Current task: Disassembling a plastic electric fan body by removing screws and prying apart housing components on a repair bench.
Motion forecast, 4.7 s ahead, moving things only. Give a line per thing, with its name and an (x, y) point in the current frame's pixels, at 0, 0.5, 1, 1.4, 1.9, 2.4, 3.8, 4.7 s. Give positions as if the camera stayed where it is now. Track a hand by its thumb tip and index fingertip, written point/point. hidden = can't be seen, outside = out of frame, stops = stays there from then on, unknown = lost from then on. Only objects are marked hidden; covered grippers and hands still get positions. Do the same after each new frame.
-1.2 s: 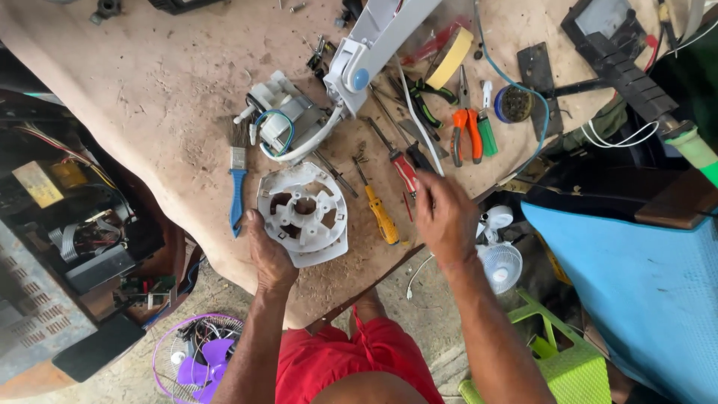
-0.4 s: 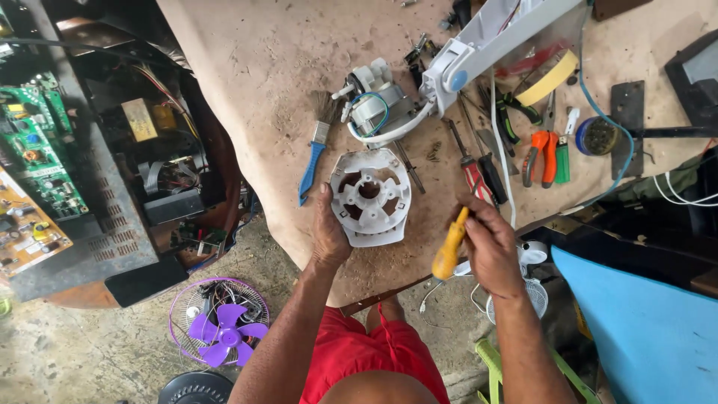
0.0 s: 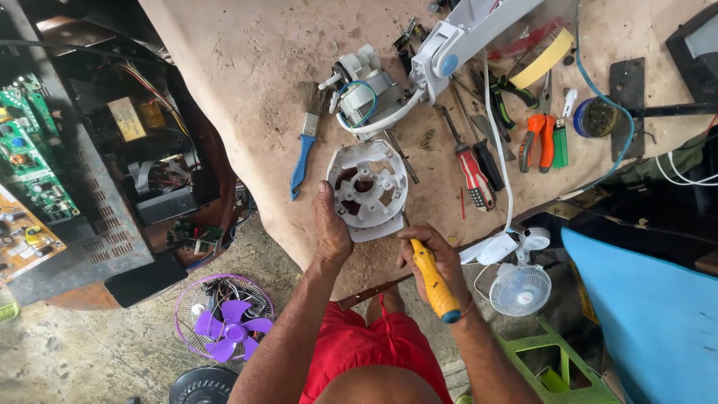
white plastic fan motor housing: (368, 190) (373, 192) (374, 189) (374, 190) (371, 193) (374, 193) (391, 200) (261, 228)
yellow-handled screwdriver: (432, 276) (425, 252) (414, 254) (431, 257) (443, 234) (432, 232) (455, 273) (396, 171)
left hand: (335, 168)/(350, 156) (334, 197)/(348, 186) (340, 188)/(345, 180) (338, 192)/(340, 183) (334, 199)/(346, 189) (336, 196)/(352, 184) (363, 189)/(375, 188) (221, 224)/(259, 208)
right hand: (400, 252)/(401, 236) (392, 229)/(397, 222) (385, 224)/(385, 220) (396, 225)/(399, 222) (409, 203)/(413, 203) (403, 199)/(406, 196) (425, 239)/(428, 235) (384, 198)/(379, 189)

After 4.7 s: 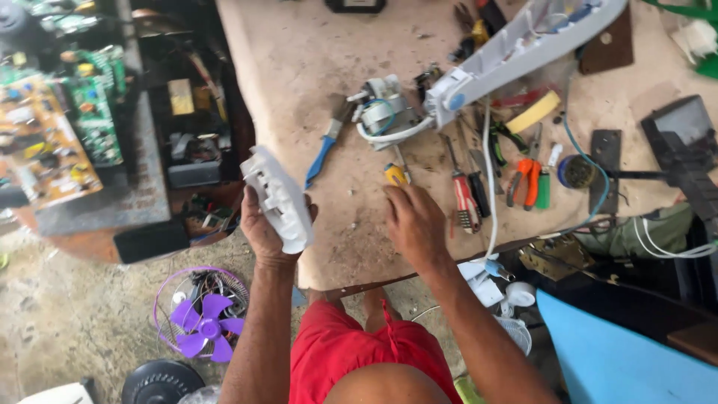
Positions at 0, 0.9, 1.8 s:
white plastic fan motor housing: (277, 200) (178, 304) outside
yellow-handled screwdriver: (399, 182) (404, 203) (404, 203)
blue-handled paintbrush: (328, 143) (262, 291) outside
left hand: (245, 189)/(280, 182) (109, 326)/(184, 299) outside/(338, 359)
right hand: (385, 198)/(383, 189) (210, 339)/(210, 324) outside

